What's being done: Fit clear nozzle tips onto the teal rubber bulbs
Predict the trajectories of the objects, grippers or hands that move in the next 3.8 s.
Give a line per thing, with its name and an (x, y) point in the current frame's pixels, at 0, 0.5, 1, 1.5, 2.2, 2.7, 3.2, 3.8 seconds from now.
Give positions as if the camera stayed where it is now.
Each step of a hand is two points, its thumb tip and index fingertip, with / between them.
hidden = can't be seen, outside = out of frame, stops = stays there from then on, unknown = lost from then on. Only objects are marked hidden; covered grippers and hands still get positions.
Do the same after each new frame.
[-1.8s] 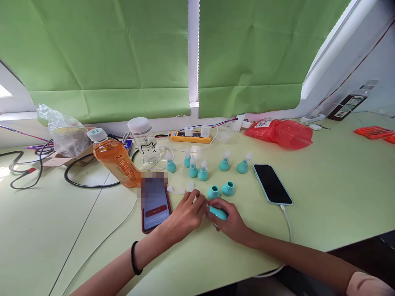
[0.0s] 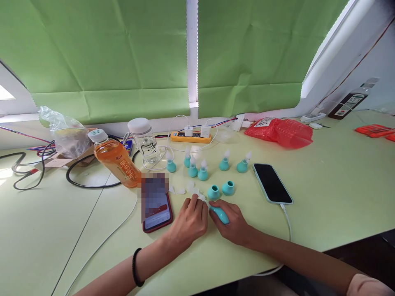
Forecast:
teal rubber bulb: (220, 215) (221, 212) (219, 214) (220, 224) (224, 171) (220, 177) stops
teal rubber bulb: (202, 174) (202, 174) (202, 174) (202, 174) (202, 174) (202, 174) (210, 187) (207, 232)
clear nozzle tip: hidden (206, 202) (202, 210) (206, 227) (200, 204) hidden hidden hidden
clear nozzle tip: (204, 164) (204, 164) (204, 164) (204, 164) (204, 164) (204, 164) (226, 177) (204, 222)
left hand: (197, 210)/(203, 214) (191, 192)/(192, 192) (192, 191)/(190, 197) (213, 214)/(201, 232) (191, 205)/(194, 199) (191, 203)/(190, 200) (190, 186)/(186, 196) (197, 193)/(184, 212)
right hand: (212, 212)/(208, 208) (214, 205)/(213, 206) (209, 220)/(210, 211) (212, 238)/(216, 226) (223, 173)/(226, 167) (205, 171)/(208, 165) (216, 186)/(210, 182) (202, 230)/(201, 230)

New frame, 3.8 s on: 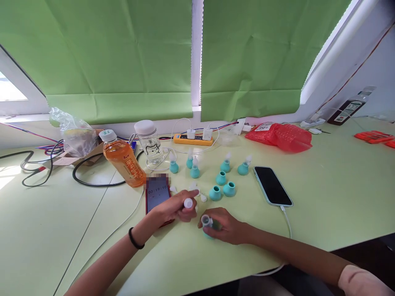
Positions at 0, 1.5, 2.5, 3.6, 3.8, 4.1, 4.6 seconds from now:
teal rubber bulb: (209, 229) (213, 212) (216, 209) (214, 211) (213, 218) (215, 222) (215, 170)
clear nozzle tip: (206, 220) (203, 203) (203, 203) (200, 204) (200, 210) (200, 222) (209, 215)
left hand: (200, 192)/(187, 210) (198, 201)/(200, 207) (205, 202)/(207, 199) (201, 195)/(200, 200) (208, 205)/(197, 220) (207, 205)/(193, 220) (206, 222)/(203, 218)
right hand: (204, 227)/(203, 228) (209, 212)/(206, 206) (209, 211)/(211, 205) (206, 215)/(209, 208) (205, 224)/(211, 218) (209, 235)/(214, 225) (210, 174)/(213, 165)

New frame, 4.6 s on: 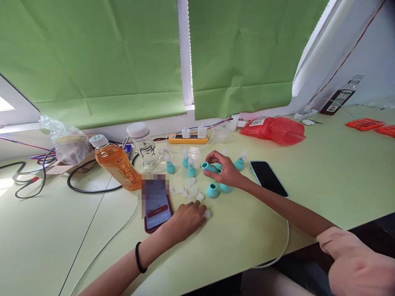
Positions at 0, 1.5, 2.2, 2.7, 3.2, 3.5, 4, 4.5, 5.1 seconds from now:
teal rubber bulb: (210, 169) (199, 176) stops
teal rubber bulb: (191, 172) (215, 210) (215, 207) stops
clear nozzle tip: (191, 162) (201, 205) (204, 202) (204, 201) (204, 199) (203, 202) (204, 203) (205, 203) (202, 201)
left hand: (205, 221)/(202, 217) (194, 196)/(195, 215) (184, 191)/(185, 185) (203, 203)/(207, 196) (200, 206)/(204, 205) (200, 202)/(202, 204) (198, 201)/(201, 205) (202, 205)/(204, 204) (186, 191)/(188, 189)
right hand: (205, 173)/(207, 164) (204, 215)/(202, 210) (206, 210)/(209, 206) (206, 206)/(205, 197) (208, 204)/(207, 199) (209, 206)/(205, 203) (206, 208)/(209, 204) stops

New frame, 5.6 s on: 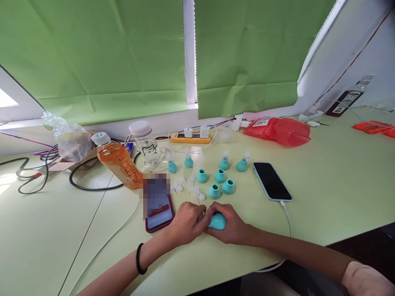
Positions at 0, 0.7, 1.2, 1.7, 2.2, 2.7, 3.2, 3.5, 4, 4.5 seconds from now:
teal rubber bulb: (217, 221) (253, 175) (240, 181) stops
teal rubber bulb: (242, 165) (242, 165) (242, 165) (242, 165) (253, 186) (225, 231) (223, 205) (223, 201) (221, 203) (222, 204)
clear nozzle tip: (199, 213) (191, 228) hidden hidden hidden hidden hidden hidden hidden hidden
clear nozzle tip: (247, 155) (247, 155) (247, 155) (247, 155) (245, 165) (209, 224) (209, 199) (207, 195) (208, 199) (208, 199)
left hand: (213, 212)/(202, 226) (197, 238)/(189, 228) (194, 205)/(194, 195) (201, 203)/(195, 195) (198, 193)/(196, 193) (203, 199)/(195, 223) (189, 184)/(185, 185) (196, 192)/(199, 182) (205, 204)/(208, 199) (203, 204)/(207, 199)
right hand: (205, 231)/(213, 221) (242, 173)/(244, 174) (235, 179)/(235, 175) (243, 166)/(241, 157) (242, 184)/(236, 184) (219, 234)/(206, 239) (213, 207)/(210, 196) (212, 203)/(208, 190) (211, 204)/(210, 189) (212, 205)/(211, 189)

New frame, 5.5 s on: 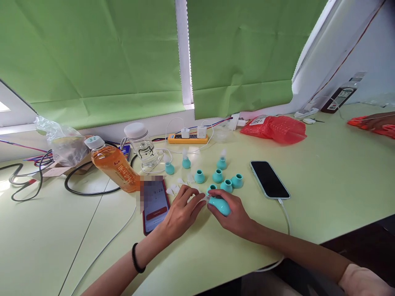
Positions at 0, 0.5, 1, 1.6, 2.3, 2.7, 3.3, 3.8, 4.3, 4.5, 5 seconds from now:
teal rubber bulb: (220, 206) (219, 207) (218, 207) (217, 211) (220, 209) (219, 211) (220, 223) (233, 190) (236, 164) (229, 169) (228, 170)
clear nozzle tip: (206, 198) (205, 198) (205, 199) (204, 201) (202, 206) (201, 208) (207, 227) (207, 208) (201, 195) hidden hidden
left hand: (202, 203)/(206, 198) (201, 205)/(205, 204) (199, 211)/(206, 206) (198, 206)/(202, 204) (186, 187)/(188, 187) (195, 194)/(194, 197) (211, 211)/(209, 242) (207, 205)/(200, 217) (193, 203)/(198, 198) (197, 205)/(197, 203) (198, 203)/(194, 203)
right hand: (211, 206)/(208, 195) (212, 206)/(207, 197) (211, 206)/(206, 198) (211, 209)/(205, 205) (209, 211)/(207, 207) (208, 220)/(210, 210) (215, 237)/(221, 227) (229, 198)/(226, 188) (233, 162)/(238, 159) (229, 166)/(235, 166) (226, 163)/(229, 161)

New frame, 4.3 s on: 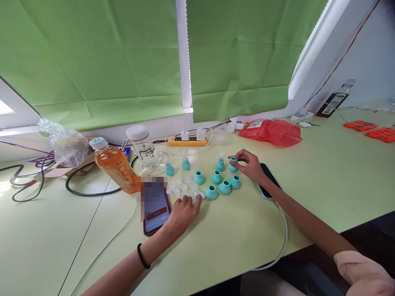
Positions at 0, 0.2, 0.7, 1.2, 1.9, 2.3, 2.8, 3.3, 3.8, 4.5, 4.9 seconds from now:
teal rubber bulb: (233, 165) (227, 170) stops
teal rubber bulb: (220, 165) (220, 165) (220, 165) (225, 158) (217, 216) (215, 216) (214, 217) (216, 218) (219, 211) (217, 221) (231, 212)
clear nozzle tip: (222, 156) (222, 156) (222, 156) (238, 153) (209, 201) (206, 198) (205, 198) (205, 200) (213, 191) (205, 219) (208, 226)
left hand: (193, 204)/(197, 199) (196, 206)/(196, 204) (197, 203)/(193, 204) (201, 205)/(193, 203) (194, 191)/(187, 193) (191, 192)/(192, 186) (199, 206)/(205, 201) (199, 206)/(202, 203) (197, 200)/(198, 203) (213, 215)/(203, 223) (211, 212)/(204, 232)
right hand: (231, 163)/(236, 160) (228, 167)/(233, 167) (225, 164)/(228, 163) (225, 161)/(221, 158) (212, 204)/(205, 212) (210, 202)/(209, 203) (210, 199)/(207, 206) (209, 202)/(210, 207) (217, 198)/(216, 201) (205, 233)/(210, 226) (222, 224)/(218, 218)

